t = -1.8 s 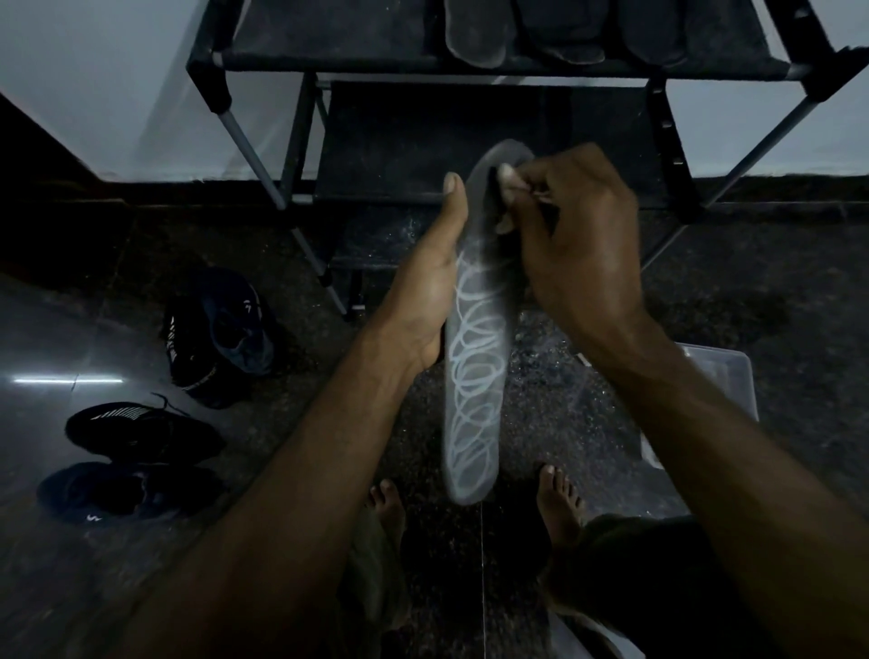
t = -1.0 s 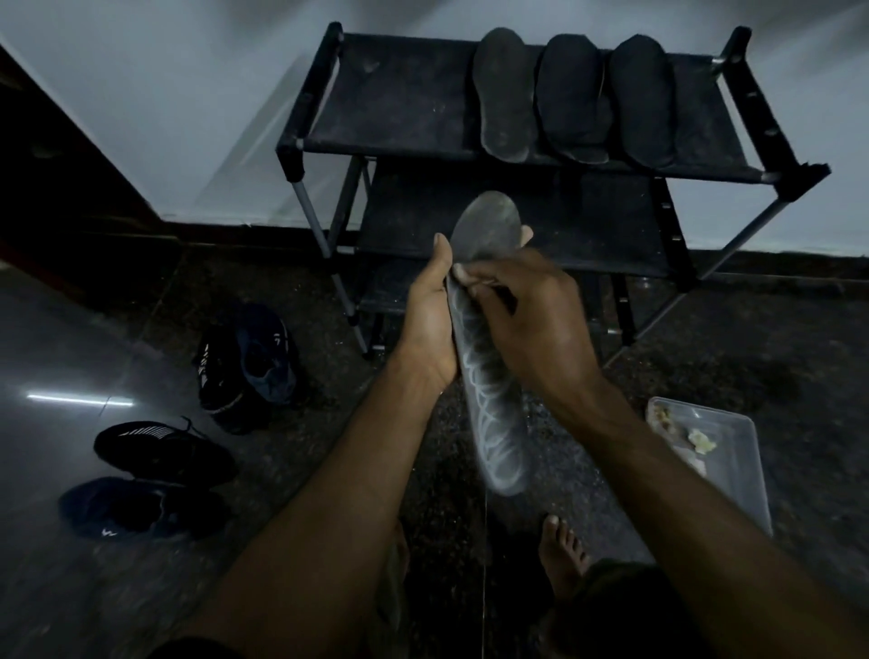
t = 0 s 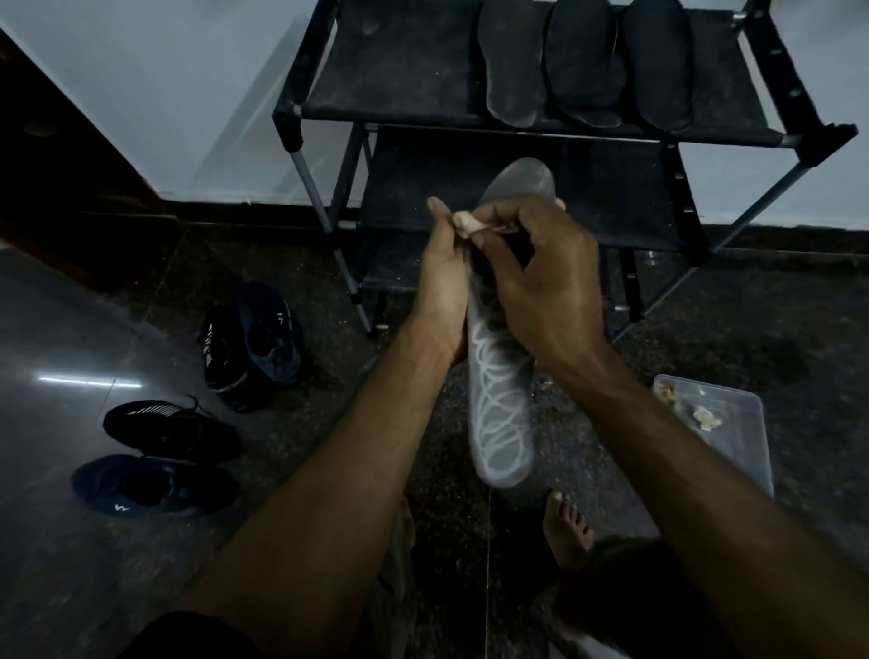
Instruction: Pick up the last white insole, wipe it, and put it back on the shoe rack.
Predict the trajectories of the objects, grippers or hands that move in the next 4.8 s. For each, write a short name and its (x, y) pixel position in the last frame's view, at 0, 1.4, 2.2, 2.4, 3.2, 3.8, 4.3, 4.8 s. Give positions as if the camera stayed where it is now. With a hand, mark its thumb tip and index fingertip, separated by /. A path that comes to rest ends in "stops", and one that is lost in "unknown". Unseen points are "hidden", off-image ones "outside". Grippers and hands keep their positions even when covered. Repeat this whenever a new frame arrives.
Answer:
grey insole with white scribbles: (497, 326) (486, 315) (500, 311) (483, 322) (473, 328) (486, 339) (486, 342) (483, 347)
small crumpled wipe: (468, 223) (485, 255) (504, 224) (477, 276) (469, 266) (487, 208) stops
left hand: (446, 196)/(547, 215) (438, 200)/(521, 215) (429, 208)/(510, 224) (415, 216)/(506, 221) (419, 220)/(515, 236) (432, 220)/(503, 237) (435, 221)/(503, 236) (444, 224)/(511, 232)
right hand: (481, 226)/(478, 213) (494, 245)/(502, 247) (525, 219)/(518, 214) (477, 262)/(485, 290) (480, 250)/(494, 269) (505, 200)/(509, 203) (514, 200)/(517, 195) (506, 198)/(513, 202)

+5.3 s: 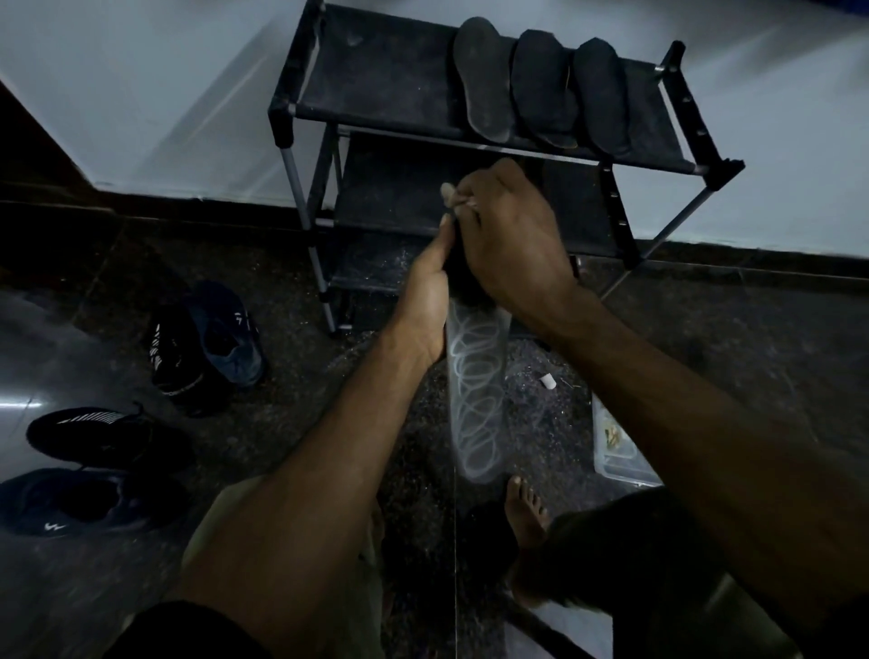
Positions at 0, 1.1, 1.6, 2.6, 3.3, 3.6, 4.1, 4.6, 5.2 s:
grey insole with white scribbles: (477, 330) (457, 323) (449, 312) (443, 298) (434, 299) (443, 293) (443, 289) (443, 286) (455, 287)
small crumpled wipe: (451, 197) (435, 258) (425, 287) (416, 294) (416, 289) (436, 261) (449, 246) (449, 236) (465, 240)
left hand: (451, 219)/(502, 229) (419, 208)/(500, 223) (405, 203)/(486, 210) (391, 200)/(475, 204) (381, 199)/(460, 202) (386, 194)/(472, 201) (375, 192)/(450, 190) (380, 195)/(464, 195) (392, 196)/(472, 204)
right hand: (463, 189)/(472, 198) (451, 269)/(433, 254) (436, 290)/(418, 273) (426, 290)/(422, 288) (426, 293)/(430, 284) (453, 262)/(449, 253) (451, 241)/(467, 242) (457, 229)/(475, 238) (478, 233)/(494, 236)

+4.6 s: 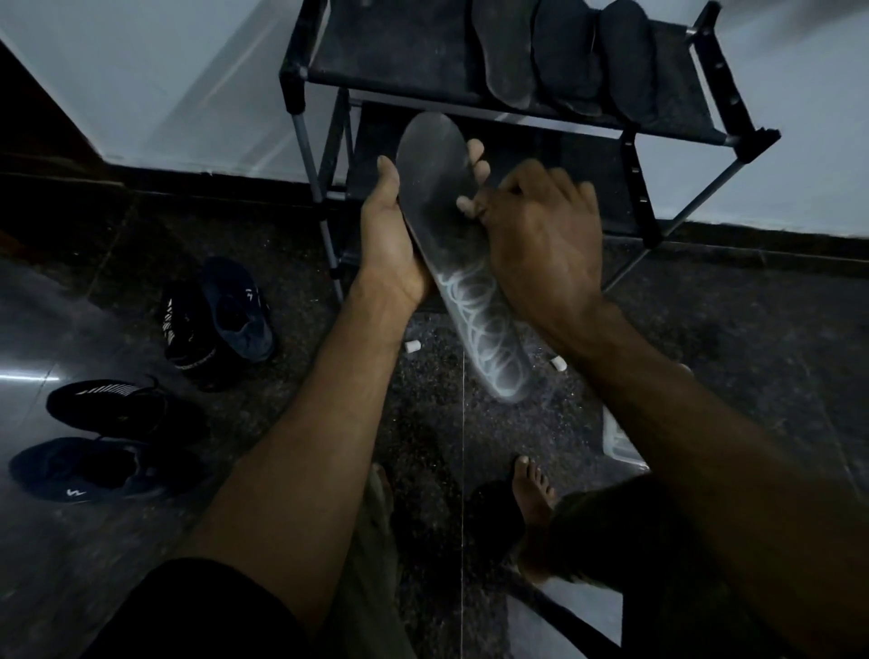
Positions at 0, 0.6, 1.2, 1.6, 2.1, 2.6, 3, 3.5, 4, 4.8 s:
grey insole with white scribbles: (459, 258) (471, 260) (468, 264) (475, 274) (474, 276) (461, 262) (471, 230) (462, 220) stops
small crumpled wipe: (467, 205) (483, 210) (474, 228) (463, 186) (458, 206) (483, 246) (498, 209) (456, 244) (449, 243) (435, 223)
left hand: (395, 161)/(483, 162) (408, 163)/(491, 172) (409, 169)/(487, 181) (433, 168)/(505, 185) (434, 166)/(508, 188) (402, 160)/(479, 163) (423, 164)/(522, 184) (407, 163)/(496, 173) (410, 158)/(502, 174) (416, 160)/(513, 185)
right hand: (475, 197)/(494, 208) (496, 202)/(514, 206) (482, 216)/(497, 238) (471, 184)/(475, 185) (464, 197)/(471, 209) (485, 248)/(479, 240) (502, 212)/(497, 218) (463, 235)/(473, 264) (458, 236)/(466, 261) (451, 224)/(448, 240)

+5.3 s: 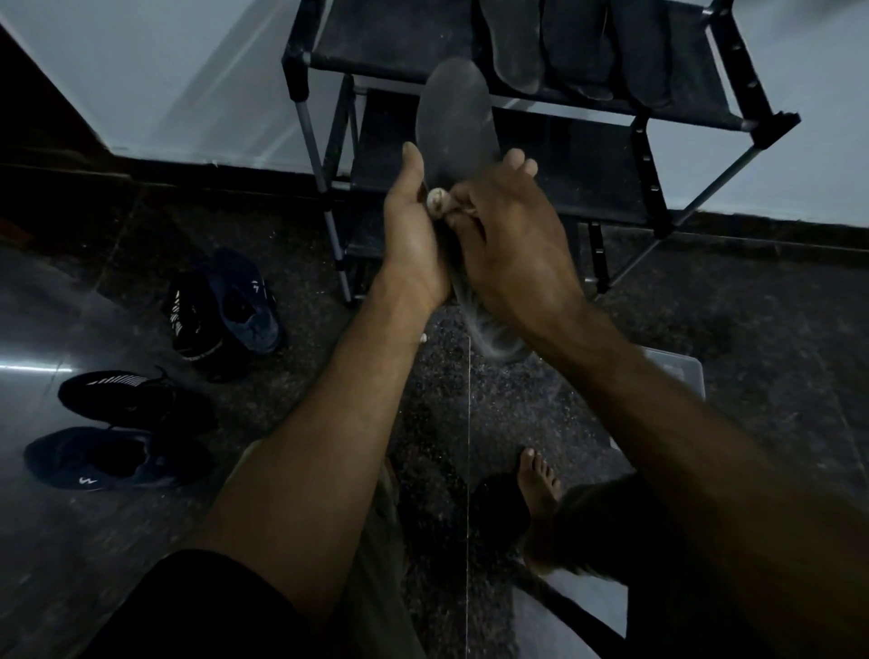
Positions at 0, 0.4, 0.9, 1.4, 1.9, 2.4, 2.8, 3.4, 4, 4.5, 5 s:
grey insole with white scribbles: (466, 209) (469, 207) (474, 207) (474, 209) (467, 205) (468, 208) (471, 217) (475, 216) (478, 180) (460, 163) (463, 164)
small crumpled wipe: (440, 202) (461, 180) (468, 176) (482, 177) (490, 197) (478, 205) (461, 234) (471, 243) (513, 195) (479, 222) (477, 194)
left hand: (422, 148)/(524, 175) (423, 147)/(512, 160) (423, 148)/(501, 163) (421, 149)/(506, 158) (419, 150)/(511, 162) (420, 151)/(507, 165) (422, 157)/(503, 178) (427, 155)/(512, 171) (446, 149)/(522, 171) (424, 152)/(506, 161) (422, 149)/(505, 159)
right hand: (457, 202)/(456, 220) (472, 176)/(477, 195) (478, 163)/(489, 183) (491, 167)/(506, 182) (505, 186)/(516, 197) (497, 202)/(504, 217) (469, 225)/(482, 251) (475, 243)/(486, 254) (513, 207)/(508, 207) (491, 217)/(502, 234) (485, 189)/(502, 208)

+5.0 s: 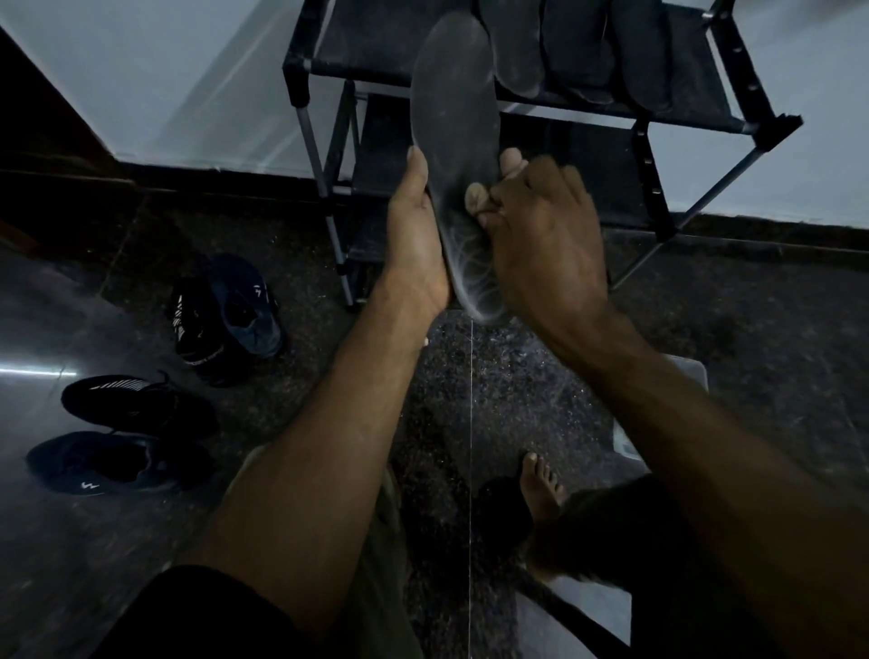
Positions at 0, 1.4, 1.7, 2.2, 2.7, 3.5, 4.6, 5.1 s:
grey insole with white scribbles: (463, 169) (482, 174) (475, 175) (480, 174) (482, 173) (498, 185) (490, 173) (494, 171)
small crumpled wipe: (477, 198) (465, 179) (455, 221) (453, 209) (480, 194) (473, 138) (504, 158) (511, 163)
left hand: (422, 154)/(505, 164) (444, 168)/(503, 180) (437, 161)/(521, 186) (446, 161)/(527, 186) (444, 166)/(505, 172) (469, 164)/(530, 166) (454, 157)/(520, 165) (458, 156)/(529, 163)
right hand: (484, 194)/(502, 212) (467, 180)/(477, 192) (460, 229)/(463, 237) (457, 217)/(458, 225) (487, 187)/(503, 199) (487, 131)/(491, 141) (513, 151)/(533, 168) (527, 160)/(545, 170)

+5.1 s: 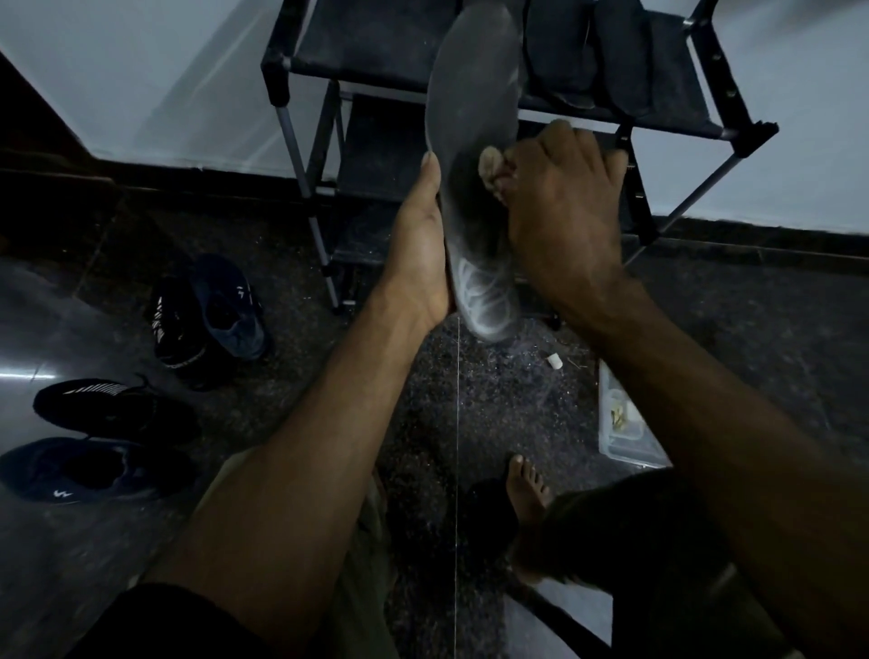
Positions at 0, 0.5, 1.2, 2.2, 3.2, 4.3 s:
grey insole with white scribbles: (474, 174) (481, 178) (466, 180) (464, 181) (457, 185) (440, 181)
small crumpled wipe: (492, 166) (468, 202) (441, 262) (440, 241) (470, 256) (467, 269)
left hand: (438, 158)/(509, 167) (439, 167)/(509, 185) (427, 166)/(500, 182) (432, 166)/(505, 185) (421, 168)/(498, 185) (404, 161)/(489, 175)
right hand: (507, 164)/(525, 173) (487, 204)/(491, 206) (446, 260)/(450, 273) (443, 255)/(433, 241) (480, 267)/(477, 256) (477, 276)/(469, 256)

